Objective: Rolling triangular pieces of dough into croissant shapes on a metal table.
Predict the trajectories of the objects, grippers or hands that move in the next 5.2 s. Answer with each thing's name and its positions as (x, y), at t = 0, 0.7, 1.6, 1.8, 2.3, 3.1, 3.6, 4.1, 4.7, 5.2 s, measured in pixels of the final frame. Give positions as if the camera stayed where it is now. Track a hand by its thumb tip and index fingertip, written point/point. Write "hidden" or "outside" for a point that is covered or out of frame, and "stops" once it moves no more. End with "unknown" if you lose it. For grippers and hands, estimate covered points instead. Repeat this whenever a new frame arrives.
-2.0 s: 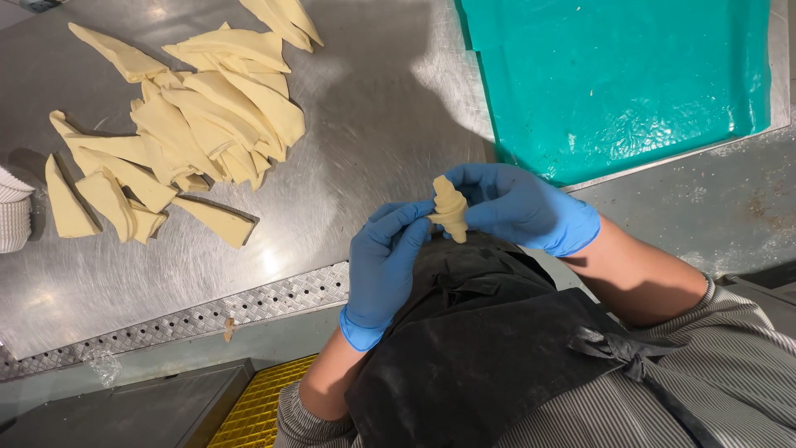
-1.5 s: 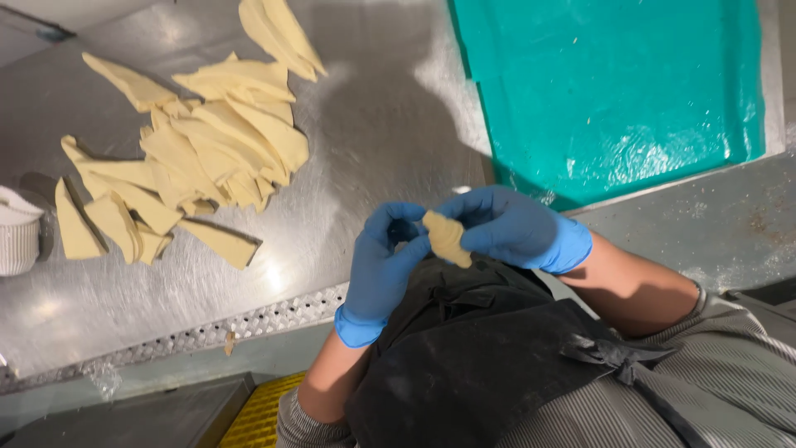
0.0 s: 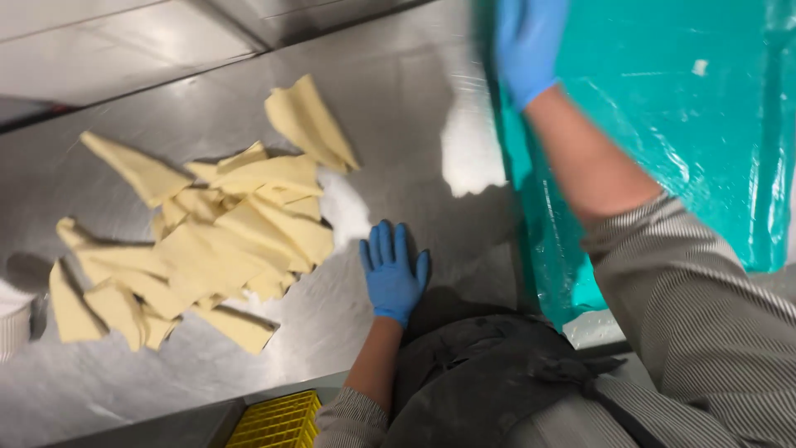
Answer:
croissant dough piece: (296, 124) (304, 148) (289, 337) (293, 341) (261, 318) (429, 244) (421, 219) (417, 220) (431, 229) (431, 227)
flat dough triangle: hidden (308, 156) (282, 346) (288, 333) (224, 232) stops
left hand: (423, 251)/(397, 224) (331, 334)/(308, 312) (274, 392)/(264, 373) (260, 384)/(259, 369) (243, 356)/(234, 345) (451, 304)/(442, 272) (464, 312)/(454, 268) (463, 310)/(457, 271) (428, 284)/(428, 274) (435, 298)/(436, 271)

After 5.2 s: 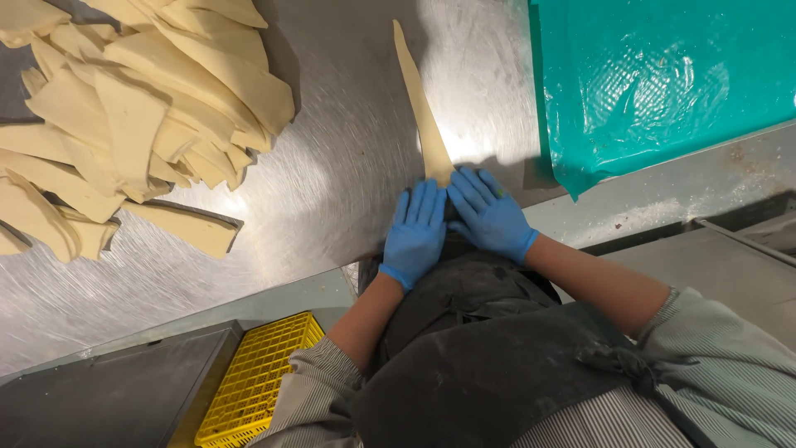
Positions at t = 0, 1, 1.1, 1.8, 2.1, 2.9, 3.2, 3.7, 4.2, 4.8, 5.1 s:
croissant dough piece: (428, 128) (416, 130) (413, 132) (418, 182) (427, 267) (451, 348) (463, 341) (471, 348) (532, 316) (556, 307) (559, 305)
left hand: (437, 215)/(438, 183) (390, 223)/(359, 192) (391, 220)/(363, 189) (391, 211)/(361, 179) (394, 267)/(405, 243) (387, 344)/(395, 324) (391, 343)/(395, 317) (417, 334)/(419, 307) (442, 308)/(445, 282) (462, 292)/(464, 274) (471, 293)/(474, 278)
right hand: (455, 216)/(448, 183) (430, 203)/(422, 165) (430, 208)/(422, 169) (425, 178)/(410, 158) (457, 235)/(432, 208) (474, 306)/(445, 265) (479, 305)/(447, 266) (487, 312)/(454, 271) (537, 282)/(498, 241) (554, 280)/(512, 237) (557, 279)/(511, 239)

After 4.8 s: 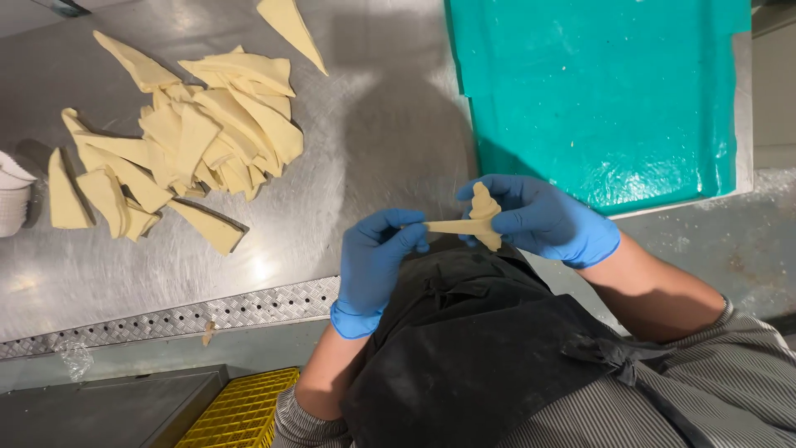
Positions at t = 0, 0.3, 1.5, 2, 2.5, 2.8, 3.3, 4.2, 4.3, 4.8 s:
croissant dough piece: (481, 219) (483, 217) (534, 72) outside outside outside hidden hidden hidden hidden
croissant dough piece: (290, 29) (290, 29) (290, 29) (290, 29) (290, 29) (290, 29) outside (394, 152) (395, 157) (437, 114)
flat dough triangle: hidden hidden hidden hidden hidden hidden (378, 9) (402, 158) (403, 163) (310, 122)
left hand: (420, 229)/(424, 218) (428, 232)/(432, 222) (438, 162)/(427, 152) (447, 161)/(414, 131) (441, 163)/(409, 136) (353, 56)/(333, 56) (382, 18)/(365, 13) (402, 187)/(379, 134) (402, 180)/(378, 133) (281, 130)/(279, 117)
right hand: (495, 227)/(466, 198) (495, 224)/(466, 200) (549, 78)/(528, 59) outside unknown

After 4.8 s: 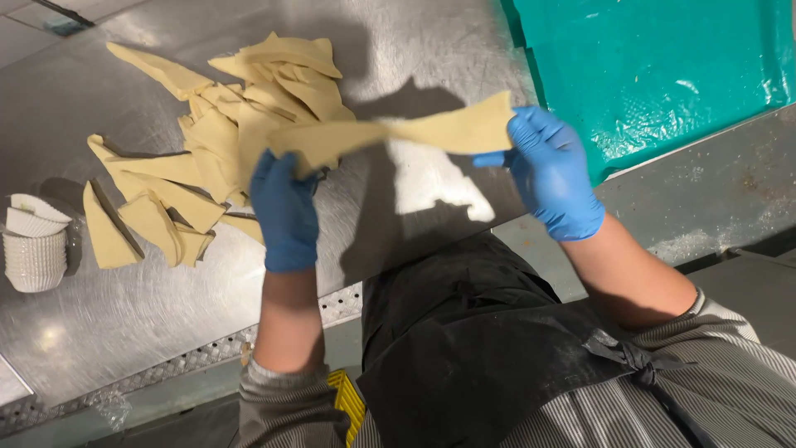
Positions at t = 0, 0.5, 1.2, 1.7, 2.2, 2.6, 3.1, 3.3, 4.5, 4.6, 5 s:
croissant dough piece: (463, 128) (455, 168) (455, 161) (451, 125) (447, 139) (455, 144) (457, 139) (454, 140) (448, 167) (459, 177) (492, 194)
left hand: (296, 161)/(290, 146) (463, 181)/(469, 170) (487, 231)/(482, 193) (492, 237)/(485, 188) (488, 231)/(488, 192) (458, 202)/(454, 190) (456, 208)/(457, 188) (463, 207)/(457, 172) (437, 189)/(419, 163) (444, 193)/(437, 176) (454, 208)/(456, 201)
right hand: (512, 125)/(495, 124) (485, 196)/(477, 174) (453, 159)/(442, 151) (438, 64)/(438, 64) unknown

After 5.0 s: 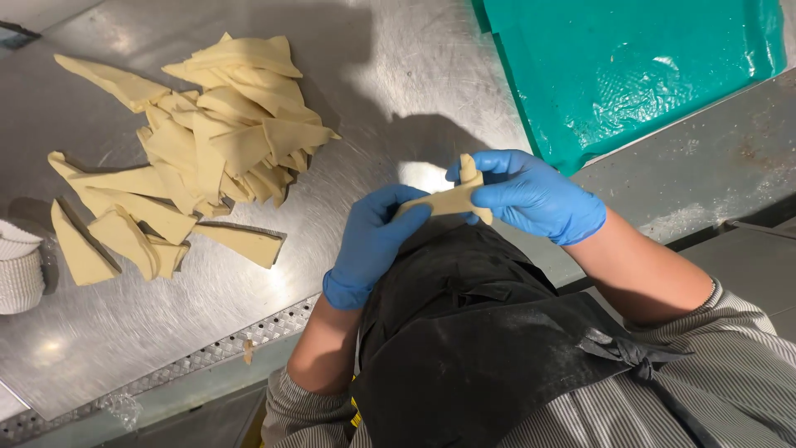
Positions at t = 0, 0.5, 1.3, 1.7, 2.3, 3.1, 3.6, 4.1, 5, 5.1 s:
croissant dough piece: (461, 194) (461, 205) (474, 208) (481, 207) (476, 206) (466, 208) (457, 216) (460, 222) (471, 186) (491, 149)
left hand: (424, 212)/(427, 203) (426, 230)/(427, 210) (420, 233)/(422, 211) (424, 233)/(424, 216) (426, 226)/(426, 211) (436, 227)/(443, 213) (443, 238)/(437, 195) (449, 243)/(444, 204) (457, 206)/(451, 172) (461, 159)/(447, 123)
right hand: (478, 194)/(454, 172) (486, 204)/(460, 175) (495, 206)/(469, 174) (499, 207)/(470, 175) (494, 209)/(463, 180) (490, 202)/(460, 185) (474, 226)/(454, 195) (496, 224)/(490, 202) (505, 212)/(502, 174) (496, 170)/(487, 123)

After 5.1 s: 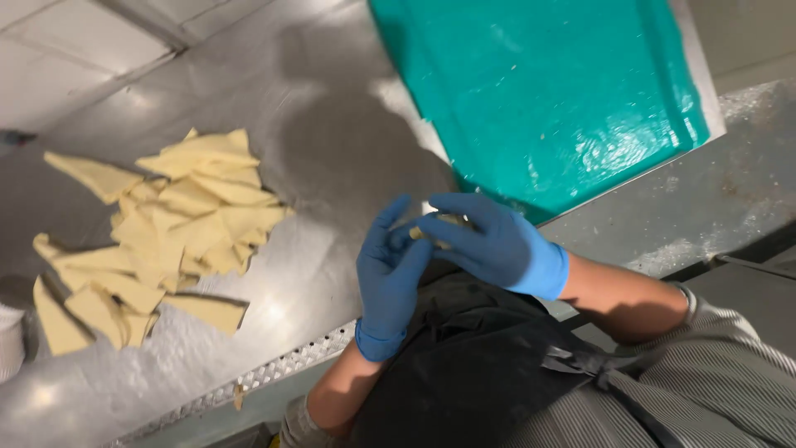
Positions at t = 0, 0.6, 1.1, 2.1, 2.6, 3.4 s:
croissant dough piece: (439, 228) outside hidden hidden hidden hidden
croissant dough piece: hidden hidden hidden (343, 205) (399, 254) (378, 233)
flat dough triangle: (209, 151) (209, 151) (209, 151) (348, 199) (400, 241) (282, 249)
left hand: (416, 235)/(403, 202) (385, 170)/(346, 151) (377, 172)/(335, 155) (320, 221)/(306, 194) (387, 277)/(377, 241) (382, 243)/(390, 227)
right hand: (443, 248)/(428, 212) outside unknown

